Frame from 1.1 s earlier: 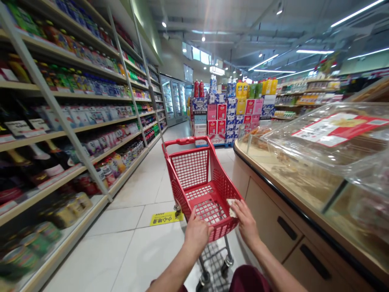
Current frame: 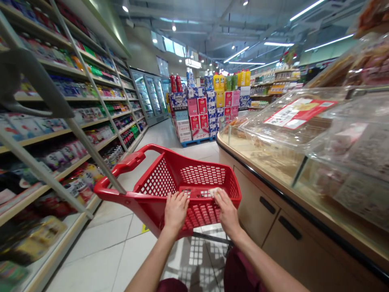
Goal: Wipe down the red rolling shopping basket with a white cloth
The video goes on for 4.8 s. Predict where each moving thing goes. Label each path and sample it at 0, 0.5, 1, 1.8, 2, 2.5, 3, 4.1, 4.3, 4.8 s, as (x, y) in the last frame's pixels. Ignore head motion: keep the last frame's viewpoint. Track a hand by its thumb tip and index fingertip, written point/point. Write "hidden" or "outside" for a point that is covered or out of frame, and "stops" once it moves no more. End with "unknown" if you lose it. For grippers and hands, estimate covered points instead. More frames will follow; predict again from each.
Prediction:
red rolling shopping basket: (181, 196) (185, 195) (184, 196) (190, 194) stops
white cloth: (215, 192) (214, 191) (216, 190) (219, 189) (206, 189) (228, 185) (232, 187) (230, 186) stops
left hand: (187, 199)/(189, 195) (196, 210)/(195, 195) (185, 213)/(183, 195) (171, 201)/(172, 200) (174, 202)/(177, 197) (171, 206)/(176, 195) (172, 206)/(177, 195) (176, 207)/(177, 195) stops
right hand: (226, 205)/(215, 193) (229, 205)/(217, 192) (230, 204)/(218, 192) (225, 203)/(215, 191) (221, 200)/(208, 190) (232, 199)/(221, 187) (236, 200)/(226, 189) (230, 195)/(228, 182) (236, 193)/(229, 185) (230, 198)/(224, 189)

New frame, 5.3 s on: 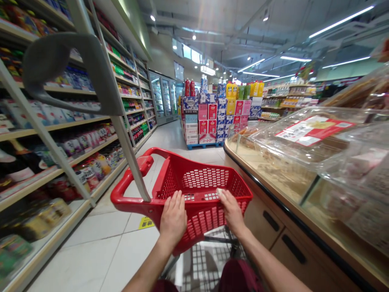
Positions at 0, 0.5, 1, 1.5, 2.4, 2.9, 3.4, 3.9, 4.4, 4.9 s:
white cloth: (220, 192) (222, 192) (245, 191) (228, 191) (161, 193) (140, 192) (148, 190) (162, 196) (181, 201) (199, 212)
left hand: (184, 209)/(185, 195) (183, 210)/(185, 196) (185, 211)/(185, 196) (186, 213)/(187, 196) (135, 209)/(142, 192) (134, 212)/(143, 192) (133, 212)/(143, 191) (137, 209)/(143, 191) (160, 216)/(168, 195) (172, 208)/(176, 192)
right hand: (233, 205)/(223, 193) (239, 206)/(228, 192) (244, 205)/(237, 189) (234, 205)/(226, 190) (169, 199)/(154, 191) (149, 193)/(131, 191) (160, 208)/(146, 204) (170, 219)/(159, 212) (187, 219)/(177, 213) (203, 218)/(195, 211)

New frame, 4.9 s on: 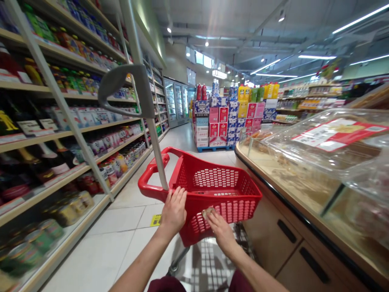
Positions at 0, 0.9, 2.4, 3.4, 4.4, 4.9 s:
red rolling shopping basket: (205, 193) (201, 195) (198, 197) (199, 195) (202, 197) (200, 198)
white cloth: (208, 213) (237, 216) (257, 220) (225, 202) (196, 209) (171, 191)
left hand: (182, 206)/(186, 192) (209, 214)/(211, 198) (219, 221)/(224, 204) (208, 221)/(211, 203) (174, 234)/(185, 213) (153, 217)/(155, 198)
right hand: (212, 219)/(204, 212) (244, 226)/(234, 215) (269, 229)/(256, 214) (233, 222)/(222, 212) (204, 222)/(193, 214) (178, 209)/(166, 199)

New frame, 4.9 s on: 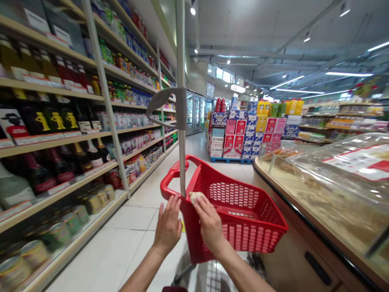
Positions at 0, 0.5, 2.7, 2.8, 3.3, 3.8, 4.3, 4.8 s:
red rolling shopping basket: (224, 209) (222, 211) (242, 242) (234, 239) (219, 238) (218, 233) (227, 235) (226, 233)
white cloth: (196, 197) (240, 204) (259, 222) (272, 228) (253, 225) (231, 222) (213, 206) (201, 202)
left hand: (177, 219)/(181, 200) (184, 201)/(182, 198) (273, 225)/(270, 216) (273, 227)/(272, 223) (249, 230)/(251, 217) (227, 228)/(231, 210) (219, 212)/(219, 196) (208, 205)/(208, 199)
right hand: (202, 216)/(192, 204) (244, 221)/(233, 203) (273, 218)/(264, 208) (276, 220)/(268, 205) (261, 228)/(253, 208) (259, 232)/(253, 212) (267, 229)/(261, 215) (267, 230)/(261, 216)

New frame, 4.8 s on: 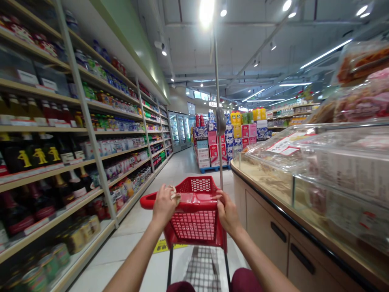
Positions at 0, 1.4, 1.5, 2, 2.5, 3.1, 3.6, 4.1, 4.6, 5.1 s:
white cloth: (174, 194) (178, 194) (184, 193) (194, 199) (198, 205) (186, 194) (195, 199) (181, 200) (188, 205) (223, 216)
left hand: (179, 195)/(180, 192) (182, 192)/(183, 194) (186, 196)/(187, 195) (190, 196)/(193, 191) (191, 205)/(195, 197) (190, 193)/(193, 188) (194, 197)/(196, 192) (179, 193)/(181, 194) (188, 200)/(191, 204) (219, 217)/(223, 207)
right hand: (220, 201)/(216, 193) (223, 197)/(218, 188) (221, 199)/(217, 190) (220, 201)/(216, 192) (221, 197)/(218, 191) (223, 198)/(219, 189) (221, 199)/(219, 187) (221, 201)/(216, 195) (230, 192)/(226, 188) (237, 192)/(231, 187)

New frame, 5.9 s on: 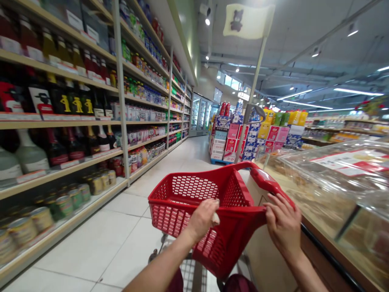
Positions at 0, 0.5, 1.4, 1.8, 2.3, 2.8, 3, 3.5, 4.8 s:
red rolling shopping basket: (210, 213) (211, 209) (214, 212) (215, 214) (215, 212) (215, 210) (215, 211) (216, 213) (220, 211)
white cloth: (216, 216) (171, 208) (287, 200) (244, 204) (262, 232) (267, 211) (233, 233) (184, 223) (181, 235)
left hand: (211, 216)/(219, 205) (168, 209)/(176, 197) (204, 215)/(206, 198) (193, 211)/(196, 209) (194, 210)/(196, 210) (194, 209)/(196, 211) (193, 212)/(198, 211) (167, 201)/(173, 202) (180, 224)/(182, 219)
right hand: (266, 209)/(261, 204) (248, 209)/(245, 204) (290, 210)/(290, 195) (253, 209)/(243, 202) (271, 248)/(266, 229) (267, 236)/(268, 221) (243, 245)/(236, 230) (186, 238)/(178, 228) (188, 216)/(187, 214)

